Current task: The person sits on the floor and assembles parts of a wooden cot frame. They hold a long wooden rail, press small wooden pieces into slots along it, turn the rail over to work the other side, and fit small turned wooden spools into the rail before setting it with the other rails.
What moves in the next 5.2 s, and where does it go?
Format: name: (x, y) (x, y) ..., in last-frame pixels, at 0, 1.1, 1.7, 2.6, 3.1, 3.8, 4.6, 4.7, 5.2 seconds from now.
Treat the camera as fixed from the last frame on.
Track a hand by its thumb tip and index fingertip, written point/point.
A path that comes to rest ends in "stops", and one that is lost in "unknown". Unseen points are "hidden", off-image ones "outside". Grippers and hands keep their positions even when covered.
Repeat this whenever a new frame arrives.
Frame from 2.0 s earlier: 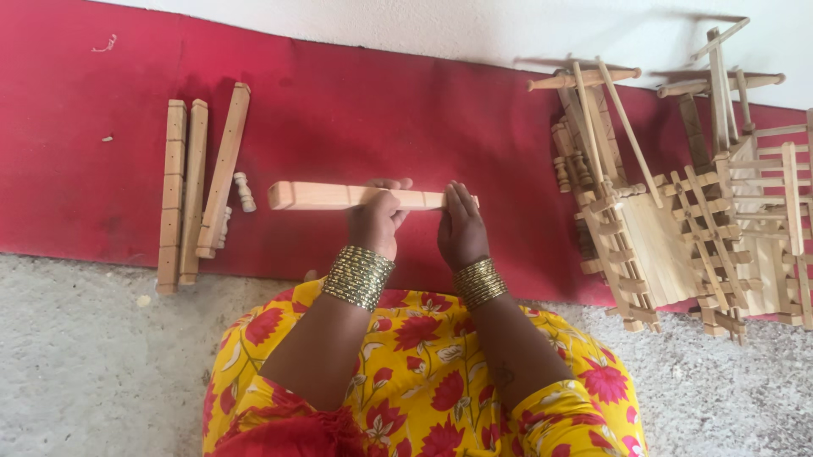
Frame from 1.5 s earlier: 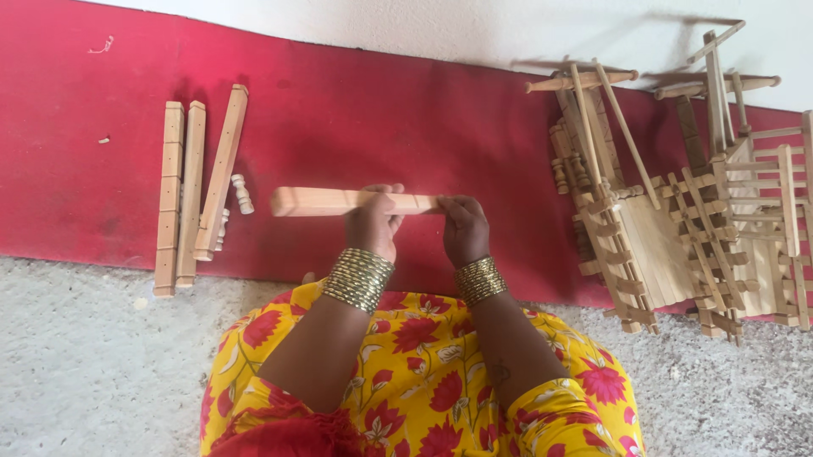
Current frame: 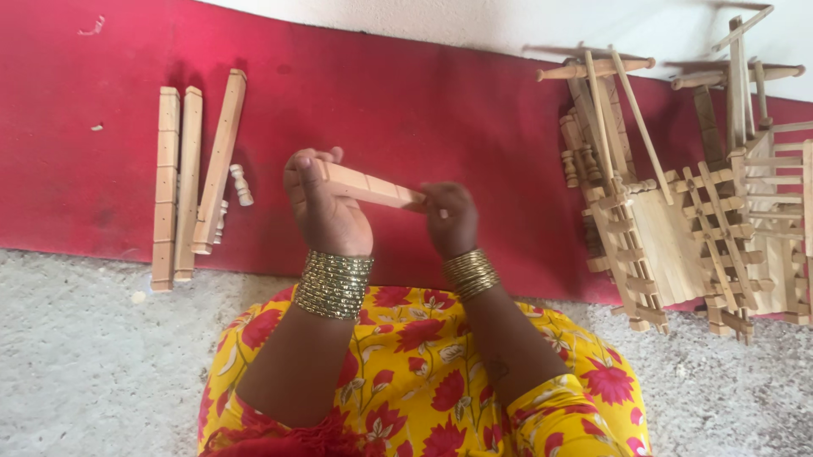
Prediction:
long notched wooden rail: (379, 192) (386, 194) (394, 202) (384, 198) (382, 199) (376, 192) stops
left hand: (303, 160)/(311, 155) (319, 155)/(344, 161) (344, 170)/(355, 182) (316, 164)/(336, 177) (323, 180)/(351, 175) (386, 180)/(388, 179) (388, 189)/(390, 187) (396, 196)/(397, 191) (389, 194)/(388, 186)
right hand: (429, 194)/(424, 189) (426, 196)/(422, 192) (436, 201)/(430, 195) (435, 198)/(431, 197) (422, 204)/(414, 199) (433, 199)/(426, 197) (423, 203)/(418, 198) (434, 199)/(429, 192) (444, 203)/(440, 199)

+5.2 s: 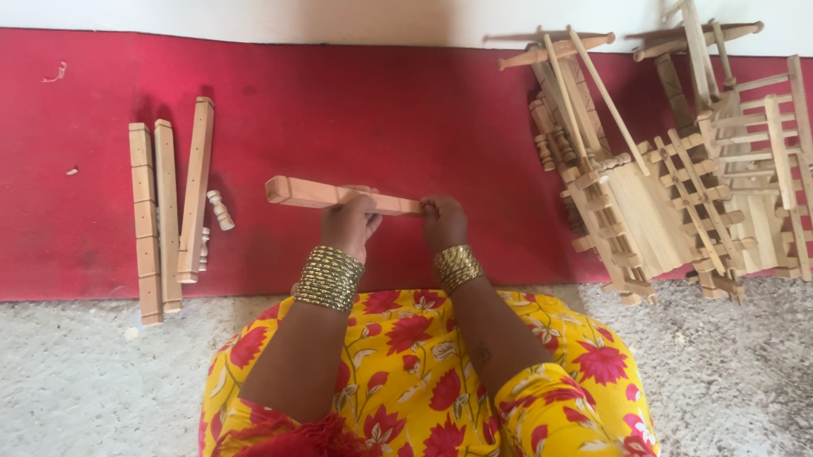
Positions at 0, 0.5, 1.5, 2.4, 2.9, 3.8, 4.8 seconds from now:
long notched wooden rail: (358, 201) (362, 199) (362, 195) (358, 194) (388, 207) (350, 203) (201, 143)
left hand: (370, 200)/(369, 193) (377, 204)/(373, 190) (368, 178)/(369, 182) (348, 186)/(370, 183) (352, 189)/(380, 180) (276, 189)/(315, 178) (279, 166)/(247, 151)
right hand: (428, 202)/(423, 199) (428, 196)/(425, 194) (421, 193)/(418, 191) (395, 202)/(391, 195) (393, 194)/(389, 184) (456, 183)/(460, 174) (288, 203)/(289, 206)

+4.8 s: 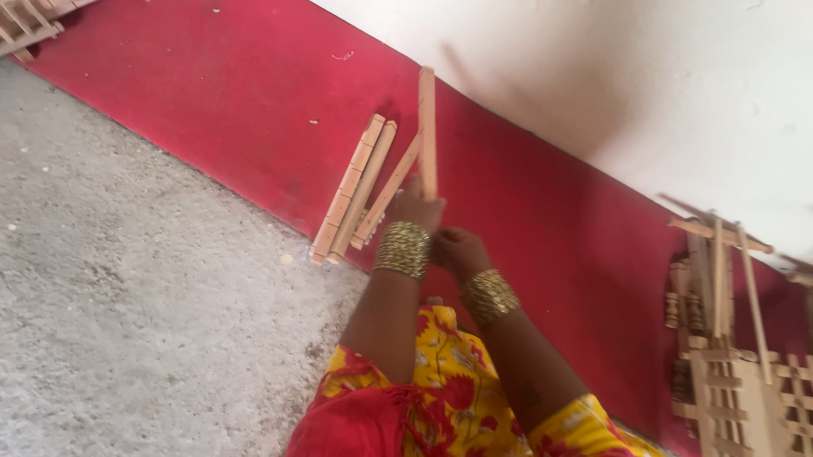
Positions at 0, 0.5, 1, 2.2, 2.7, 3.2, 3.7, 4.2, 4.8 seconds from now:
long notched wooden rail: (428, 155) (379, 184) stops
small turned wooden spool: hidden hidden hidden hidden hidden (546, 288) (527, 273) (522, 275) (530, 282)
left hand: (443, 197)/(421, 172) (390, 214)/(360, 204) (448, 236)/(447, 206) (576, 305)/(589, 334) (575, 315)/(583, 334) (544, 282)/(553, 288) (514, 270)/(520, 281) (516, 265)/(528, 278) (519, 269)/(531, 281)
right hand: (431, 228)/(425, 230) (379, 236)/(375, 233) (524, 314)/(522, 303) (560, 326)/(564, 335) (567, 324)/(573, 323) (559, 293)/(551, 289) (531, 294)/(530, 286) (540, 298)/(539, 293) (540, 302)/(543, 294)

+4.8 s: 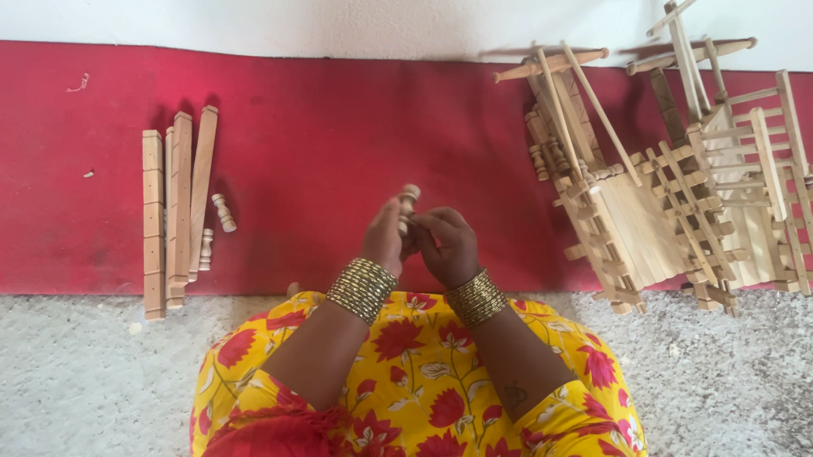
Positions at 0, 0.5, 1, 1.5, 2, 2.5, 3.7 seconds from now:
small turned wooden spool: (406, 209) (400, 209) (414, 214) (407, 213) (422, 217) (426, 223) (417, 220)
left hand: (396, 201)/(414, 204) (391, 198)/(405, 204) (405, 205)/(421, 202) (398, 203)/(420, 205) (413, 203)/(430, 217) (418, 209)/(434, 217) (412, 212)/(420, 220)
right hand: (419, 225)/(417, 216) (417, 230)/(408, 218) (426, 234)/(412, 217) (424, 231)/(413, 217) (433, 221)/(424, 209) (438, 213)/(432, 201) (429, 222)/(420, 197)

